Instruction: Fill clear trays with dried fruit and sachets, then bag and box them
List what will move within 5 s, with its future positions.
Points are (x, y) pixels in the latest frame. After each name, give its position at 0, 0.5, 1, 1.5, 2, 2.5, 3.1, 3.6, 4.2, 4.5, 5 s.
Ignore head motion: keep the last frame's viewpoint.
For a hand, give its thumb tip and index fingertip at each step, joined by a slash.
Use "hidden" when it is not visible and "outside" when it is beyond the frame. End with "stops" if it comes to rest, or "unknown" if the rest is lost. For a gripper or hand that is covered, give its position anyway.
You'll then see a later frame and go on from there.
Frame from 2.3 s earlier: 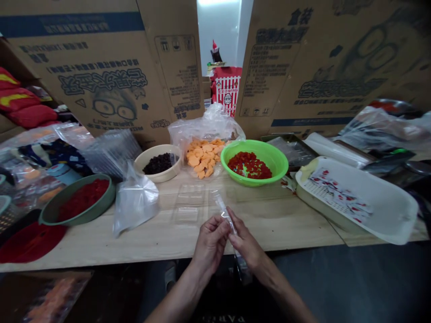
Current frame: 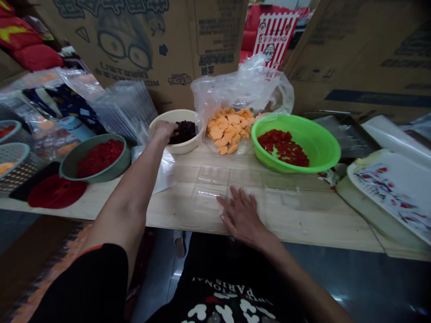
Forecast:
handful of dark dried fruit: hidden (209, 158) (198, 179) (202, 181) (203, 183) (202, 175) (241, 176) (244, 181) (242, 184) (240, 181) (281, 181)
right hand: (225, 219)/(219, 199) (238, 174)/(229, 168) (218, 174)/(213, 172) (223, 175)/(217, 176) (210, 183)/(208, 181) (256, 172)/(251, 173) (252, 179)/(245, 177) (256, 183)/(248, 179) (281, 178)/(270, 173) (299, 186)/(288, 184) (305, 187)/(294, 178)

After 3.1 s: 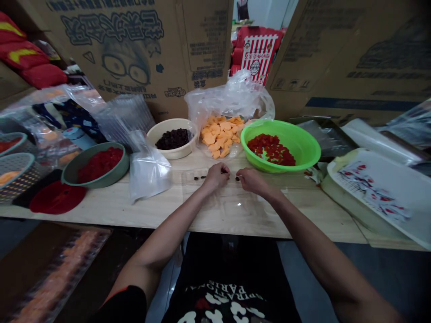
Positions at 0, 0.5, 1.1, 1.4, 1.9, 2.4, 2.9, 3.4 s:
handful of dark dried fruit: (232, 177) (235, 181) (233, 184) (232, 181) (269, 180) (285, 187) (274, 184) (277, 187)
left hand: (227, 175)/(230, 172) (229, 178)/(232, 176) (221, 182)/(229, 181) (222, 181)/(228, 180) (263, 179)/(268, 177) (274, 182)/(277, 186) (266, 186)/(270, 186) (268, 185)/(268, 187)
right hand: (242, 179)/(237, 178) (247, 182)/(240, 180) (269, 177)/(259, 173) (285, 184)/(276, 183) (291, 184)/(282, 177) (309, 188)/(297, 183) (278, 187)/(274, 186) (298, 195)/(293, 191)

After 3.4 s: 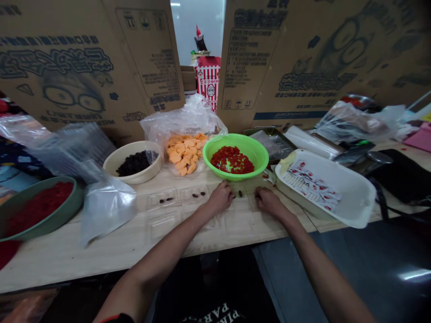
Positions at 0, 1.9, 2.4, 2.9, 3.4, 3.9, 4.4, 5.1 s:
handful of red dried fruit: hidden (229, 154) (212, 166) (190, 181) (162, 200) (163, 202) (162, 197) (164, 197)
left hand: (232, 194)/(234, 196) (164, 233)/(168, 216) (159, 218)/(166, 207) (159, 185)/(167, 189) (156, 205)/(159, 202) (151, 200)/(157, 198) (148, 195)/(155, 191) (154, 202)/(160, 200)
right hand: (260, 198)/(256, 195) (228, 158)/(229, 152) unknown

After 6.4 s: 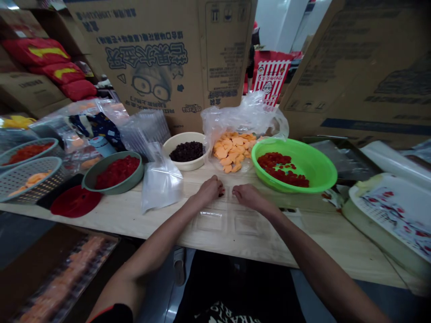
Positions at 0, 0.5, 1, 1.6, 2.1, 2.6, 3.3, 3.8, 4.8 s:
handful of red dried fruit: (228, 191) (240, 191) (231, 194) (231, 194) (235, 191) (249, 190) stops
left hand: (221, 189)/(221, 191) (235, 190)/(235, 192) (167, 193)/(166, 189) (122, 188)/(122, 183) (218, 187)/(217, 183) (243, 185)/(248, 185) (241, 188)/(242, 190) (242, 193)/(242, 192) (229, 194)/(234, 195)
right hand: (237, 192)/(235, 196) (249, 190)/(242, 189) unknown

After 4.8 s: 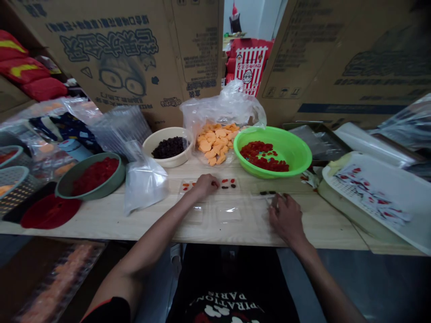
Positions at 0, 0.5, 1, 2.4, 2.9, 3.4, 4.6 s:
pinch of red dried fruit: hidden (262, 158) hidden (258, 191) (259, 194) (263, 192) (263, 189)
left hand: (214, 186)/(219, 187) (224, 181)/(227, 180) (246, 188)/(253, 185) unknown
right hand: (272, 206)/(275, 197) (271, 164)/(263, 159) unknown

